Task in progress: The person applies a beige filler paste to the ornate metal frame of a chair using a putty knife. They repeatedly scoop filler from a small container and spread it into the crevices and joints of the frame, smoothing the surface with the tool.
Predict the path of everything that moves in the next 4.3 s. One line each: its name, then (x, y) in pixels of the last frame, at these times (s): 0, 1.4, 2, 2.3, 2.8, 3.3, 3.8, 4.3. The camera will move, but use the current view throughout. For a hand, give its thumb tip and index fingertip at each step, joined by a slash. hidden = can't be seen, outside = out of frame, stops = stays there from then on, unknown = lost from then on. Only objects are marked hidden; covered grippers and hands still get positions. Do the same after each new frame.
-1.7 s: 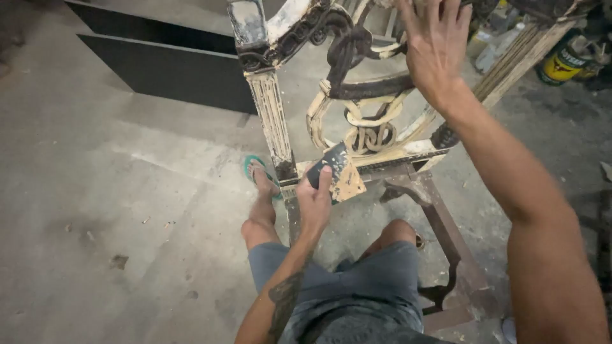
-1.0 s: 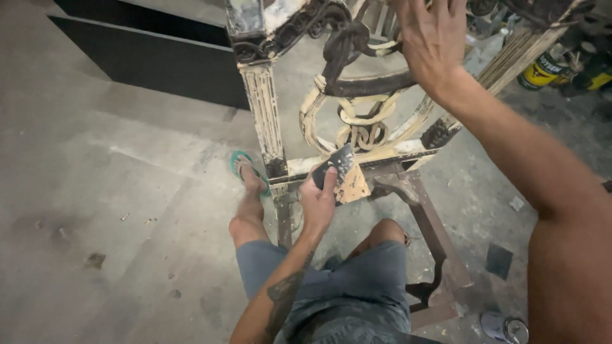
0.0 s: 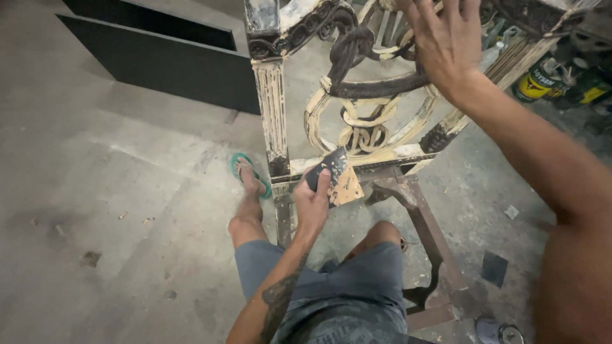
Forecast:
wide black-handled putty scraper: (336, 178) (402, 190) (410, 209) (420, 202) (418, 201) (427, 204) (395, 203) (378, 196)
small narrow putty knife: hidden (430, 180) (439, 251) (413, 251) (407, 257) (401, 263) (395, 270) (449, 214)
small orange filler can: (403, 245) (403, 245) (403, 245) (403, 245) (403, 245) (402, 251) (400, 260) (448, 201)
long filler-coated stirring stick: hidden hidden hidden hidden (408, 245) (407, 243) (405, 241) (481, 187)
left hand: (326, 173)/(329, 174) (396, 177)/(394, 183) (408, 194)/(375, 201) (420, 187)/(400, 196) (410, 190)/(408, 190) (420, 192)/(416, 200) (383, 190)/(383, 197) (360, 189)/(356, 202)
right hand: (444, 32)/outside (420, 183)/(409, 185) (445, 255)/(442, 253) (420, 250)/(416, 252) (401, 245)/(398, 250) (378, 253)/(377, 247) (402, 274)/(404, 275) (458, 211)/(455, 217)

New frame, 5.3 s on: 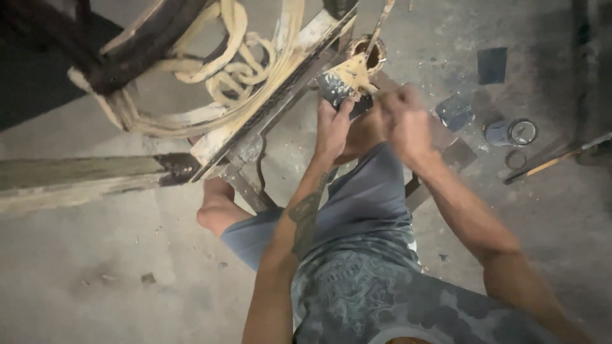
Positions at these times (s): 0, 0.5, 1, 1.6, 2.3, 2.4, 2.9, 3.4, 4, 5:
wide black-handled putty scraper: (346, 83) (353, 70) (356, 74) (358, 70) (391, 59) (390, 68) (386, 62) (377, 60) (378, 84) (304, 131)
small narrow putty knife: (371, 91) (364, 74) (371, 61) (367, 59) (371, 58) (371, 58) (374, 57) (363, 47) (393, 80) (393, 95)
left hand: (350, 95)/(337, 83) (358, 94)/(363, 86) (362, 90)/(365, 91) (364, 88)/(364, 77) (375, 90)/(381, 62) (388, 82)/(393, 57) (382, 57)/(379, 53) (369, 49)/(361, 59) (362, 78)/(365, 92) (289, 125)/(290, 122)
right hand: (384, 105)/(383, 93) (366, 99)/(364, 85) (385, 70)/(377, 80) (366, 93)/(375, 81) (385, 61)/(383, 56) (386, 65)/(377, 59) (376, 70)/(383, 52) (381, 84)/(378, 60) (388, 76)/(389, 70) (393, 86)/(398, 85)

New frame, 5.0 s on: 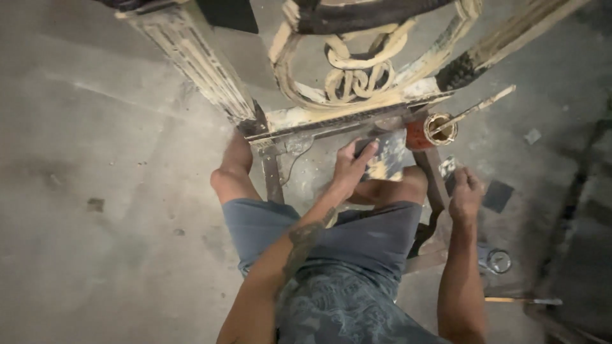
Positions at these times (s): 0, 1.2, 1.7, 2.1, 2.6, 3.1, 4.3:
wide black-handled putty scraper: (382, 157) (340, 165) (360, 163) (379, 164) (410, 145) (415, 135) (425, 115)
small narrow putty knife: (449, 172) (436, 146) (444, 137) (452, 149) (454, 150) (493, 161) (451, 157)
long filler-coated stirring stick: (474, 109) (474, 109) (478, 106) (483, 118) (489, 127) (523, 136) (487, 128)
left hand: (377, 144)/(371, 144) (335, 155)/(334, 157) (357, 150)/(351, 161) (381, 154)/(372, 156) (416, 159)/(414, 154) (413, 121)/(397, 116) (415, 106)/(417, 104)
right hand: (456, 165)/(456, 167) (456, 119)/(459, 122) (448, 114)/(459, 114) (463, 121)/(467, 124) (470, 124)/(475, 127) (513, 132)/(512, 137) (466, 128)/(468, 128)

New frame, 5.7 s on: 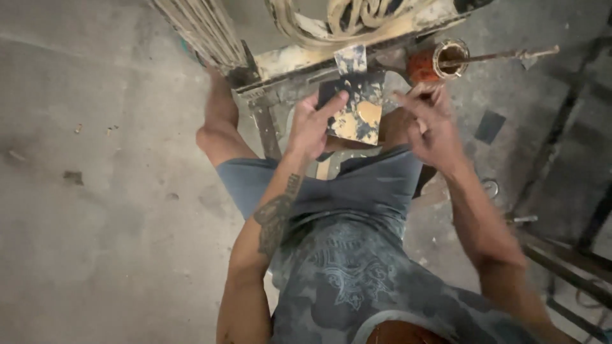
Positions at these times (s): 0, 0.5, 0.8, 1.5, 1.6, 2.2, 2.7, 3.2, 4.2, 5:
wide black-handled putty scraper: (352, 109) (339, 106) (338, 123) (345, 135) (345, 134) (350, 136) (351, 140) (350, 141) (354, 142) (348, 141)
small narrow putty knife: (351, 63) (335, 63) (335, 82) (343, 96) (344, 96) (349, 97) (349, 101) (349, 102) (352, 104) (347, 105)
left hand: (346, 90)/(342, 93) (333, 90)/(331, 94) (333, 109)/(334, 110) (340, 123)/(341, 116) (341, 123)/(342, 115) (344, 123)/(344, 119) (345, 126)/(345, 119) (344, 127)/(339, 121) (350, 128)/(351, 124) (349, 128)/(345, 124)
right hand: (405, 114)/(391, 99) (402, 108)/(393, 89) (401, 26)/outside (398, 9)/outside (384, 18)/outside outside (377, 21)/outside (382, 9)/outside (364, 29)/outside (354, 45)/outside

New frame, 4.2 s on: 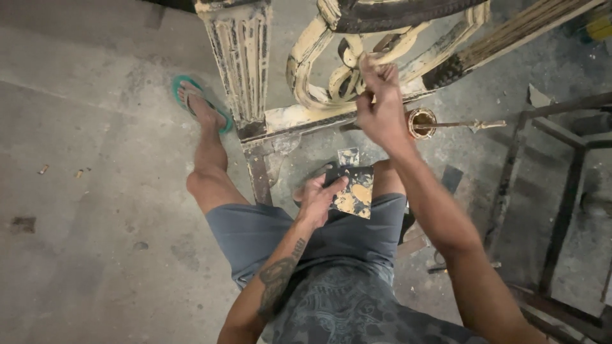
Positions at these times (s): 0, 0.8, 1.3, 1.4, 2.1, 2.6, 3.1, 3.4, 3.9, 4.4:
wide black-handled putty scraper: (350, 191) (344, 190) (341, 190) (342, 187) (333, 160) (328, 166) (332, 174) (331, 173) (336, 177) (334, 179)
small narrow putty knife: (348, 158) (343, 158) (339, 157) (339, 154) (324, 124) (318, 133) (324, 140) (324, 139) (328, 143) (327, 145)
left hand: (346, 179)/(346, 175) (345, 178)/(341, 175) (343, 177)/(338, 177) (340, 175)/(337, 177) (327, 154)/(326, 159) (320, 159)/(321, 155) (324, 163)/(326, 158) (324, 164)/(316, 178) (328, 168)/(311, 162) (328, 170)/(320, 169)
right hand: (365, 99)/(364, 54) (354, 110)/(346, 67) (392, 97)/(385, 67) (400, 97)/(390, 68) (377, 176)/(361, 156) (395, 95)/(387, 61) (416, 91)/(393, 56) (409, 79)/(388, 51) (417, 73)/(388, 46) (397, 74)/(373, 61)

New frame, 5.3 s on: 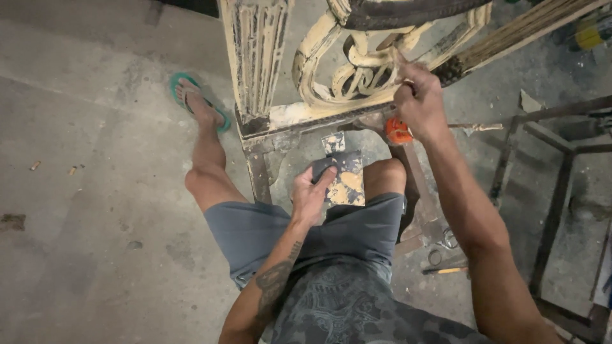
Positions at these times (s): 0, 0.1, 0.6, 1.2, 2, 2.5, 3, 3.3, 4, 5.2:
wide black-handled putty scraper: (339, 178) (340, 178) (340, 178) (342, 181) (345, 164) (358, 157) (368, 158) (359, 154) (338, 169) (341, 174)
small narrow putty knife: (334, 144) (334, 144) (334, 145) (337, 147) (338, 121) (355, 110) (365, 113) (351, 110) (329, 130) (333, 136)
left hand: (334, 168)/(335, 166) (334, 169)/(335, 168) (335, 171)/(334, 173) (337, 172)/(337, 173) (331, 153)/(330, 161) (351, 146)/(351, 151) (360, 149)/(360, 150) (349, 146)/(348, 151) (326, 162)/(326, 172) (328, 163)/(319, 183)
right hand: (404, 91)/(390, 68) (402, 93)/(391, 54) (363, 105)/(356, 74) (388, 98)/(381, 61) (401, 154)/(392, 132) (414, 184)/(400, 166) (390, 186)/(373, 168) (422, 153)/(417, 131) outside outside

